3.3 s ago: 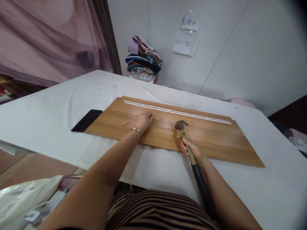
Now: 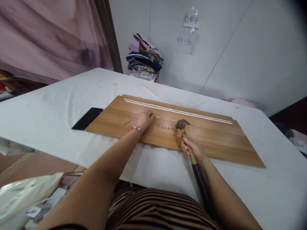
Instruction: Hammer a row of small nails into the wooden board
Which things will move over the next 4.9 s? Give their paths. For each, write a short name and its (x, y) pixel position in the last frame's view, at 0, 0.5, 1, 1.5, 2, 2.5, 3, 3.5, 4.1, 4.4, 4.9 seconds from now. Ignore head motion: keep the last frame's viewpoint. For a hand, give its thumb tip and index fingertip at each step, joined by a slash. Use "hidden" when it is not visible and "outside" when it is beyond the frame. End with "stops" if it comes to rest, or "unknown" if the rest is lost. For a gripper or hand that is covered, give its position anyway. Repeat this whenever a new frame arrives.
claw hammer with black grip: (193, 160) (193, 160) (194, 160) (193, 160) (193, 160) (194, 160) (194, 159) (197, 157) stops
small metal nail: (128, 122) (128, 122) (128, 122) (128, 122) (128, 122) (127, 120) (129, 118) (130, 116) (174, 122) (180, 127) (181, 128)
left hand: (152, 115)/(154, 117) (152, 115)/(154, 117) (152, 115)/(154, 117) (152, 115)/(154, 117) (146, 117)/(148, 118) (126, 121)/(128, 122) (128, 121)/(129, 123) (128, 119)/(129, 120) (173, 124)/(175, 117) (178, 127)/(180, 118) (177, 129)/(180, 120)
right hand: (183, 138)/(178, 137) (183, 139)/(178, 138) (183, 139)/(178, 137) (183, 139)/(178, 138) (183, 139)/(179, 138) (184, 139)/(179, 138) (185, 138)/(180, 137) (189, 136)/(184, 133) (192, 135)/(186, 132) stops

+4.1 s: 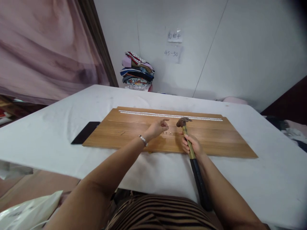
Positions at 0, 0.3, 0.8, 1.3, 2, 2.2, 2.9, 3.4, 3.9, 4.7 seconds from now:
small metal nail: (167, 126) (175, 130) (175, 131) (174, 132) (170, 133) stops
left hand: (167, 128)/(169, 121) (173, 130)/(173, 121) (172, 132)/(174, 123) (171, 133)/(174, 124) (151, 124)/(152, 119) (151, 124)/(153, 123) stops
right hand: (184, 135)/(179, 134) (185, 135)/(180, 133) (184, 135)/(179, 133) (180, 137)/(177, 136) (178, 139)/(176, 139) stops

